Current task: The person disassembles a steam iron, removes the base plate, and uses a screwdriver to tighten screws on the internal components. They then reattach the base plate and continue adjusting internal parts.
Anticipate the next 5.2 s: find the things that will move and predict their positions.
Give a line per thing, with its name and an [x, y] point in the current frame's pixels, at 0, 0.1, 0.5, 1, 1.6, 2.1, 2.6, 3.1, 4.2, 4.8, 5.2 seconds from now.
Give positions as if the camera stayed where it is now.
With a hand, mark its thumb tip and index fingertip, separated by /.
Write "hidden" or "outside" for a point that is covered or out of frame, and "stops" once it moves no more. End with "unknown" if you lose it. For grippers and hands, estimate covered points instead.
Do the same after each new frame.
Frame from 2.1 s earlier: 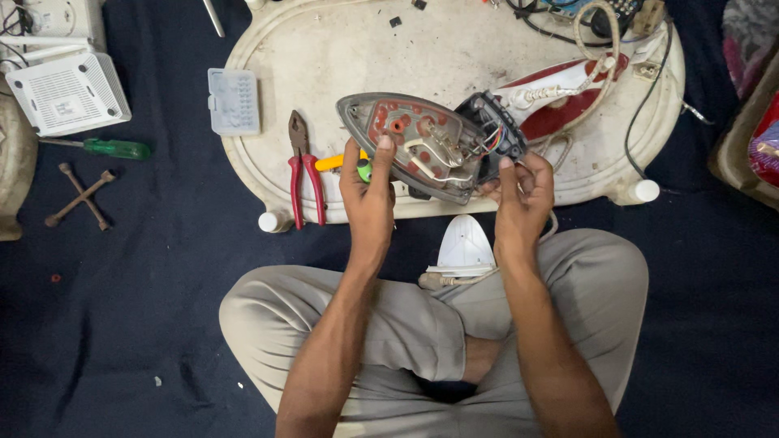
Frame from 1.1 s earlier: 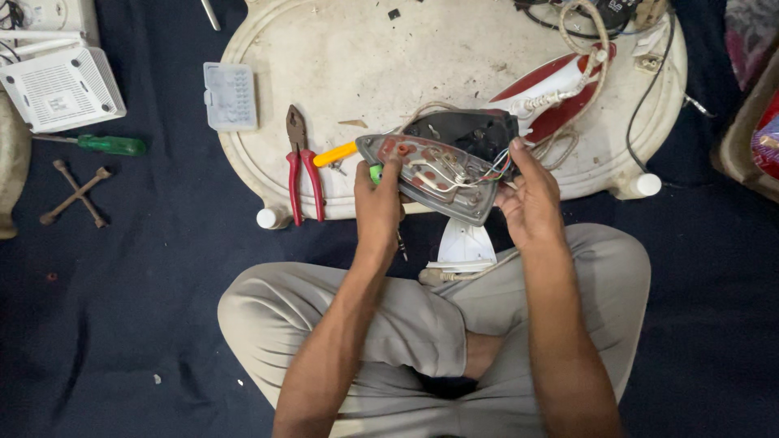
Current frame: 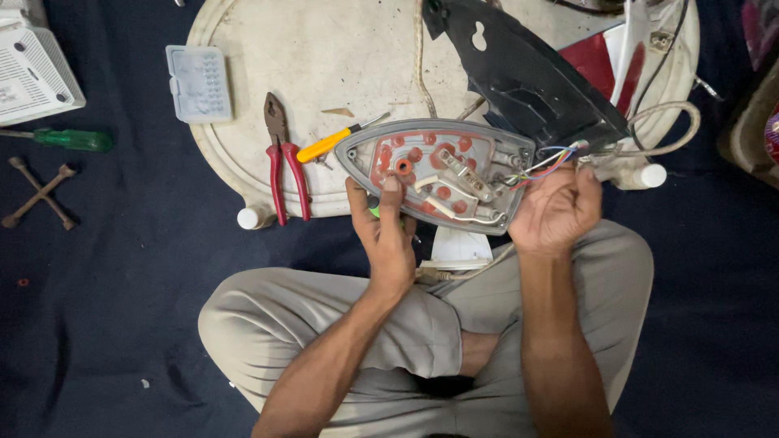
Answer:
metal iron soleplate with red sealant spots: [438, 172] [441, 171] [436, 171] [436, 166] [433, 167] [435, 169] [433, 170] [436, 160] [434, 162] [436, 162] [429, 159]
black plastic iron cover: [526, 75] [530, 78] [533, 84] [536, 85] [533, 91] [527, 101] [522, 105] [518, 115] [509, 120] [496, 124] [498, 158]
white and red iron body: [609, 63] [610, 66] [615, 77] [615, 78] [608, 85] [604, 96] [601, 98] [597, 106] [584, 123] [579, 127] [573, 128]
small light-green screwdriver: [376, 213] [377, 213] [383, 212] [390, 208] [387, 202] [363, 180] [360, 177] [390, 200] [367, 171] stops
beige braided power cord: [669, 127] [672, 124] [673, 134] [679, 130] [672, 141] [661, 152] [659, 153] [637, 181] [625, 194] [628, 195] [634, 194]
left hand: [390, 184]/[380, 167] [391, 183]/[379, 166] [387, 180]/[374, 159] [381, 166]/[374, 148] [376, 156]/[377, 152] [378, 151]/[384, 148] [376, 149]/[385, 144] [377, 141]/[398, 146] [380, 133]/[398, 144] [381, 136]/[398, 143] [378, 132]/[398, 130]
right hand: [597, 169]/[569, 123] [619, 180]/[560, 121] [604, 161]/[555, 120] [588, 160]/[557, 159] [583, 166]/[549, 138] [579, 175]/[544, 138] [578, 177]/[551, 143] [584, 179]/[543, 142] [545, 180]/[517, 155] [520, 190]/[484, 169] [492, 197]/[471, 181]

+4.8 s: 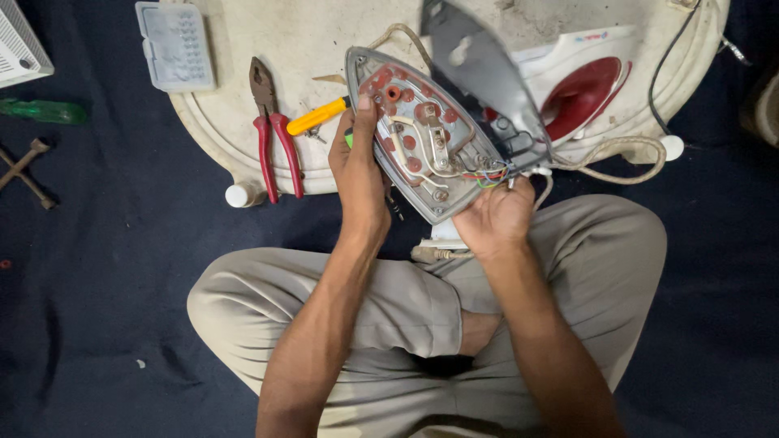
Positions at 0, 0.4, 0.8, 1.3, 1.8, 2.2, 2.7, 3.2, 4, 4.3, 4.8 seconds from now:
metal iron soleplate with red sealant spots: [422, 131] [415, 128] [411, 124] [401, 124] [400, 126] [405, 123] [406, 118] [393, 108] [407, 99] stops
black plastic iron cover: [487, 88] [490, 126] [489, 120] [483, 122] [462, 107] [456, 62] [457, 59] [435, 86] [456, 64] [466, 69] [486, 60]
white and red iron body: [575, 88] [569, 89] [574, 86] [569, 80] [569, 80] [573, 73] [568, 67] [551, 79] [561, 73] [566, 72] [579, 67]
small light-green screwdriver: [349, 141] [345, 139] [338, 135] [328, 137] [327, 135] [330, 131] [336, 129] [333, 126] [354, 125] [359, 124] [352, 122]
left hand: [361, 103]/[380, 111] [356, 99]/[380, 96] [350, 94]/[370, 100] [339, 96]/[361, 98] [338, 99]/[356, 105] [338, 92]/[364, 105] [345, 88]/[365, 109] [345, 85]/[368, 88] [378, 92]/[396, 83] [384, 92]/[399, 84] [374, 89]/[394, 86]
right hand: [512, 160]/[475, 138] [483, 167]/[461, 151] [480, 173]/[449, 168] [541, 145]/[540, 149] [483, 110]/[506, 97] [509, 111]/[525, 87] [514, 124]/[531, 113] [470, 147]/[489, 121] [456, 158]/[476, 148] [456, 165]/[495, 78] [460, 154]/[527, 62]

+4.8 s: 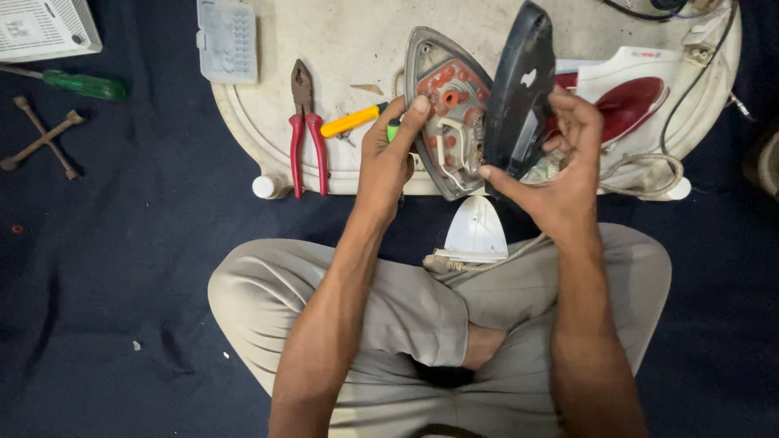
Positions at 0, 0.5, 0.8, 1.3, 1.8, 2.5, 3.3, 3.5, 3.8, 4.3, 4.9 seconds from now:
metal iron soleplate with red sealant spots: [450, 116] [430, 113] [422, 94] [415, 106] [436, 124] [447, 123] [445, 128] [450, 123] [445, 119] [473, 121] [470, 124]
black plastic iron cover: [521, 92] [492, 132] [478, 133] [461, 123] [470, 121] [484, 120] [467, 125] [470, 119] [470, 117] [471, 128] [468, 131]
white and red iron body: [611, 102] [602, 103] [601, 103] [595, 105] [592, 109] [582, 112] [585, 115] [588, 114] [586, 117] [588, 120] [577, 120]
small light-green screwdriver: [393, 131] [380, 130] [388, 135] [398, 142] [404, 147] [420, 145] [425, 150] [431, 151] [429, 154] [410, 148] [396, 148]
beige braided power cord: [643, 175] [643, 175] [643, 175] [643, 175] [643, 175] [643, 175] [642, 189] [642, 189] [642, 189] [642, 189] [628, 201]
left hand: [420, 104]/[435, 105] [404, 98]/[419, 102] [412, 106]/[424, 103] [417, 121]/[420, 107] [444, 130]/[439, 115] [448, 132]/[445, 115] [472, 166]/[439, 112] [484, 175]/[441, 113] [480, 168]/[443, 108] [447, 145]/[445, 114] [443, 134]/[436, 102]
right hand: [486, 173]/[558, 98] [474, 183]/[536, 108] [464, 181]/[518, 94] [457, 182]/[501, 89] [454, 180]/[505, 93] [476, 172]/[507, 92] [467, 170]/[489, 110] [471, 171]/[495, 106] [461, 169]/[503, 98] [485, 140]/[520, 93] [491, 133]/[503, 102]

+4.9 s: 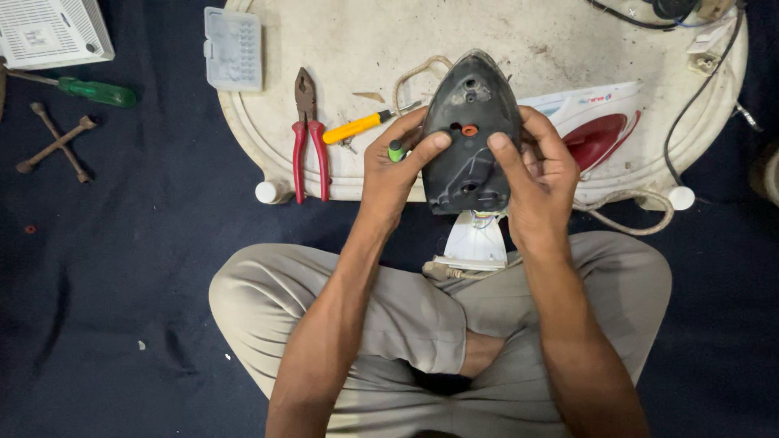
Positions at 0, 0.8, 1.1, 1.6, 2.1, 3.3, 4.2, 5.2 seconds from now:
metal iron soleplate with red sealant spots: [472, 129] [463, 129] [468, 126] [468, 130] [465, 129] [501, 111] [522, 113] [512, 118]
black plastic iron cover: [470, 136] [461, 141] [463, 137] [460, 143] [459, 150] [434, 156] [454, 139] [447, 138]
white and red iron body: [582, 131] [580, 141] [585, 141] [587, 147] [594, 146] [623, 154] [621, 159] [624, 161]
small light-green screwdriver: [397, 152] [398, 145] [418, 155] [410, 150] [398, 142] [353, 133] [432, 152] [423, 167]
beige braided power cord: [631, 212] [635, 228] stops
left hand: [445, 139]/[438, 105] [458, 136]/[439, 119] [459, 130]/[429, 77] [462, 135]/[437, 76] [458, 146]/[441, 102] [369, 102]/[385, 114] [463, 134]/[432, 97] [401, 142]/[390, 122]
right hand: [494, 139]/[507, 108] [490, 144]/[496, 103] [485, 142]/[501, 99] [485, 140]/[502, 96] [494, 127]/[480, 119] [546, 107]/[531, 97] [566, 118]/[556, 99] [524, 134]/[546, 101]

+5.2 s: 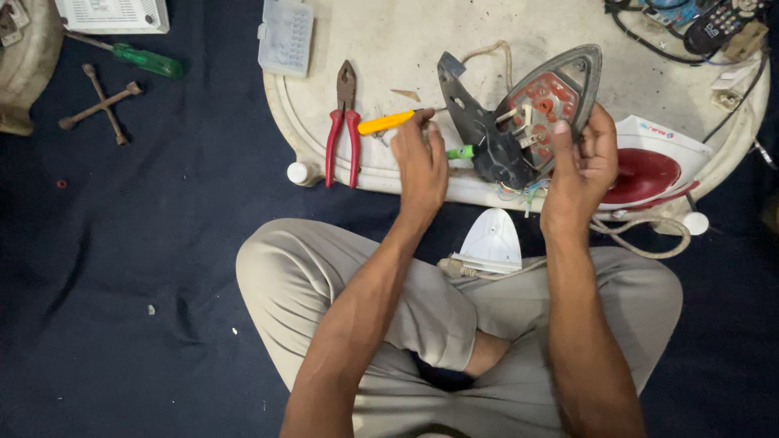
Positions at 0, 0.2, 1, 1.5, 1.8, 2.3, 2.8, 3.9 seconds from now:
metal iron soleplate with red sealant spots: [548, 112] [548, 109] [547, 108] [542, 106] [542, 108] [544, 108] [533, 110] [527, 110]
black plastic iron cover: [482, 128] [482, 128] [482, 128] [478, 137] [475, 137] [478, 138] [479, 148] [470, 143]
small light-green screwdriver: [455, 153] [448, 167] stops
yellow screwdriver: [389, 122] [389, 122] [389, 122] [389, 122] [389, 122] [389, 122] [389, 122] [390, 103]
left hand: [437, 128]/[428, 109] [406, 134]/[401, 120] [379, 130]/[376, 117] [360, 130]/[353, 117] [383, 129]/[376, 122] [375, 129]/[372, 123] [453, 138]/[456, 120] [385, 142]/[381, 133]
right hand: [558, 128]/[581, 100] [552, 125]/[583, 96] [552, 125]/[582, 95] [546, 125]/[578, 93] [546, 126]/[577, 94] [548, 125]/[582, 92] [541, 128]/[569, 95] [538, 129]/[563, 95]

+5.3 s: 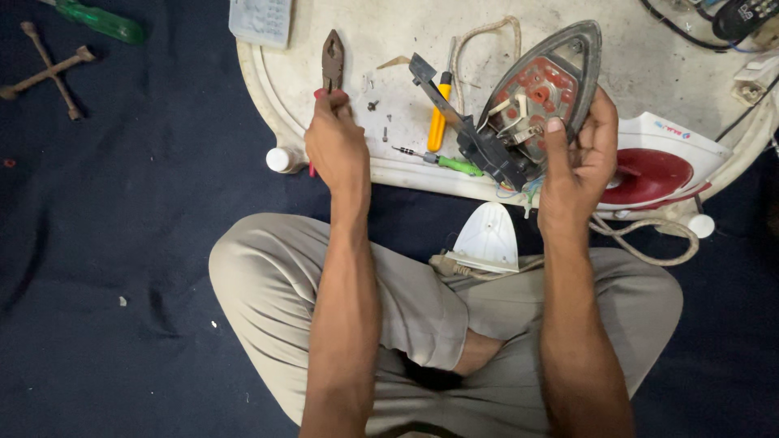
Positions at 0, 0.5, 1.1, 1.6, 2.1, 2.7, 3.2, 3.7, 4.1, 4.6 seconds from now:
metal iron soleplate with red sealant spots: [540, 100] [534, 99] [522, 101] [517, 100] [515, 101] [519, 108] [521, 104] stops
black plastic iron cover: [470, 131] [467, 131] [483, 149] [489, 160] [489, 160] [481, 157] [484, 160] [489, 160] [493, 166] [478, 148]
screw with washer: [372, 106] [407, 108] [474, 113] [484, 122] [489, 110] [497, 96] [497, 93] [484, 106] [489, 118] [418, 69]
left hand: [342, 107]/[340, 100] [370, 105]/[366, 106] [449, 107]/[475, 94] [468, 127]/[483, 103] [471, 119]/[481, 98] [480, 109]/[487, 83] [474, 100]/[493, 80] [463, 112]/[483, 91] [468, 120]/[491, 99] [407, 84]/[409, 68]
right hand: [548, 122]/[584, 83] [546, 122]/[576, 83] [531, 124]/[556, 88] [525, 127]/[546, 91] [522, 129]/[542, 99] [522, 130]/[541, 94] [524, 129]/[545, 92] [527, 131]/[549, 91] [527, 130]/[547, 92] [538, 127]/[570, 86]

